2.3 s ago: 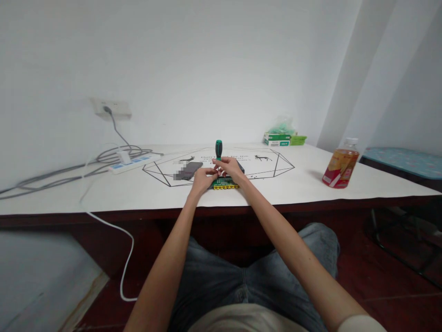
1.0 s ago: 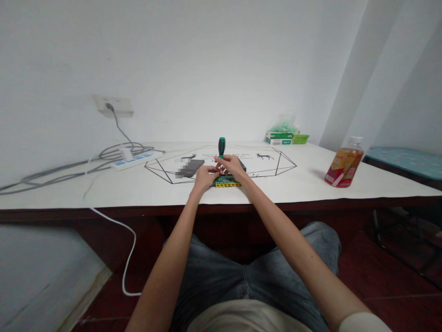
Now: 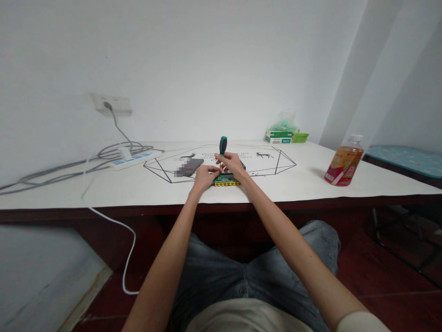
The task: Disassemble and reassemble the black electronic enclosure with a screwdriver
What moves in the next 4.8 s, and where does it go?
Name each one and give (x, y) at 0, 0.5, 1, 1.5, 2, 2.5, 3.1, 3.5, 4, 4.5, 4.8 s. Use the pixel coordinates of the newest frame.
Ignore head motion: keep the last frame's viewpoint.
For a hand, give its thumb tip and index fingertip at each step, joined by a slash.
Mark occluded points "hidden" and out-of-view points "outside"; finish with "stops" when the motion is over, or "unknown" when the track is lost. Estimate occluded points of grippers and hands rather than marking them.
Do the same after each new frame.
green-handled screwdriver: (222, 152) (220, 152) (223, 151) (222, 151) (223, 150) (222, 150) (223, 149) (226, 148) (264, 149) (273, 167) (271, 168)
left hand: (221, 171)/(223, 172) (221, 172)/(223, 173) (217, 173)/(222, 173) (217, 173)/(222, 171) (216, 173)/(221, 171) (215, 173)/(220, 172) (216, 172)/(221, 172) (221, 173)/(221, 171) (223, 167)/(225, 168) (265, 175)/(267, 177) (263, 174)/(265, 172)
right hand: (212, 153)/(218, 161) (212, 155)/(220, 158) (218, 152)/(219, 156) (219, 153)/(219, 156) (220, 152)/(219, 156) (218, 152)/(219, 156) (218, 151)/(221, 155) (220, 148)/(223, 154) (260, 148)/(262, 153) (272, 170)/(274, 171) (269, 169)/(274, 171)

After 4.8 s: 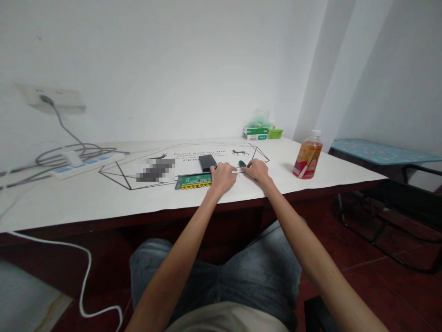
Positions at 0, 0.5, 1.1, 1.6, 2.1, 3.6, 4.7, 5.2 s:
green circuit board with yellow ports: (195, 182) (195, 182) (198, 181) (200, 169) (201, 167) (196, 170) stops
left hand: (235, 173)/(237, 171) (190, 186)/(188, 174) (186, 188)/(183, 174) (186, 177)/(183, 162) (186, 180)/(186, 162) (179, 168)/(182, 172) (183, 172)/(183, 172) (184, 173)/(184, 172)
right hand: (242, 168)/(247, 169) (222, 164)/(229, 168) (201, 188)/(216, 183) (207, 178)/(217, 165) (211, 175)/(217, 160) (210, 173)/(215, 175) stops

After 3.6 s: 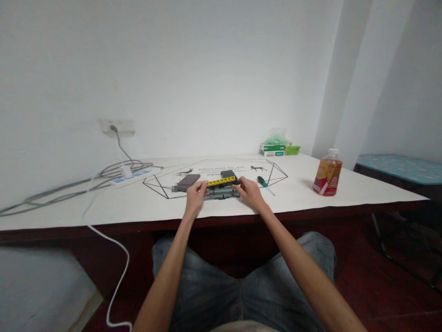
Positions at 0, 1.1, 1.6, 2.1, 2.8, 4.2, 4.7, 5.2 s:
green circuit board with yellow ports: (222, 183) (222, 183) (222, 185) (221, 184) (225, 185) (222, 188) (223, 191) (223, 192)
left hand: (209, 181)/(210, 184) (212, 184)/(210, 184) (213, 185)/(212, 184) (212, 183)/(211, 184) (221, 191)/(218, 182) (213, 184)/(209, 199) (214, 187)/(210, 201) (211, 189)/(208, 198)
right hand: (233, 186)/(238, 188) (234, 184)/(238, 184) (234, 185)/(238, 186) (232, 185)/(237, 186) (239, 179)/(249, 189) (229, 189)/(234, 188) (231, 195)/(234, 189) (230, 196)/(233, 192)

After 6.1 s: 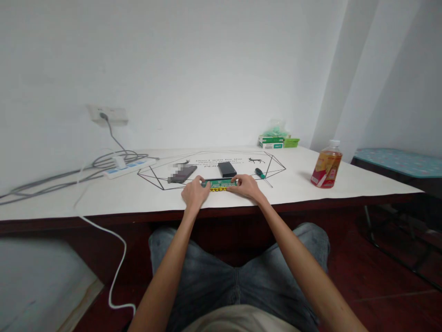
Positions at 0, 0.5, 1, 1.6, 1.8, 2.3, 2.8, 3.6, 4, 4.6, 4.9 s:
green-handled screwdriver: (262, 175) (262, 175) (262, 175) (262, 175) (262, 175) (262, 175) (262, 175) (262, 175) (263, 170) (265, 163) (265, 162)
right hand: (227, 188)/(231, 184) (227, 188)/(231, 183) (226, 189)/(231, 184) (227, 188)/(231, 184) (227, 189)/(231, 184) (228, 188)/(231, 184) (228, 188)/(231, 184) (235, 171)/(238, 175) (258, 167)/(261, 165) (261, 163)/(265, 163) (261, 159)/(266, 157)

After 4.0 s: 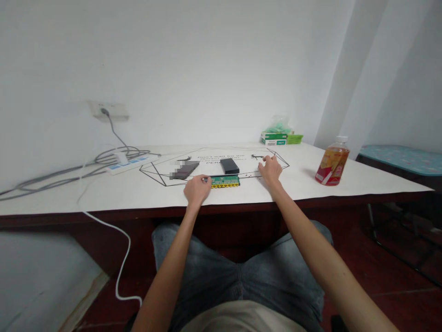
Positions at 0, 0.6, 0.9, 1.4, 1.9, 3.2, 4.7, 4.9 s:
green-handled screwdriver: (267, 166) (268, 160) (269, 159) (269, 159) (269, 157) (277, 156) (238, 161) (237, 161)
left hand: (209, 178)/(209, 179) (208, 178)/(209, 179) (208, 178)/(209, 179) (208, 178)/(209, 179) (208, 178)/(209, 179) (224, 187)/(224, 180) (225, 183)/(223, 181) (222, 181)/(221, 181)
right hand: (262, 163)/(264, 161) (265, 159)/(268, 159) (265, 155)/(269, 154) (265, 155)/(269, 153) (266, 154)/(270, 152) (275, 152)/(283, 145) (239, 152)/(248, 152) (238, 152)/(247, 153)

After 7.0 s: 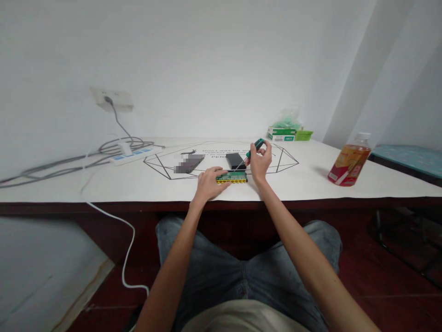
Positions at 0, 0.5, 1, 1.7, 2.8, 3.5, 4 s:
green-handled screwdriver: (252, 152) (245, 147) (235, 145) (230, 149) stops
right hand: (253, 143)/(261, 140) (243, 140)/(251, 132) (231, 141)/(239, 130) (225, 147)/(231, 133) (225, 147)/(229, 130) (226, 147)/(233, 131) (229, 147)/(236, 129)

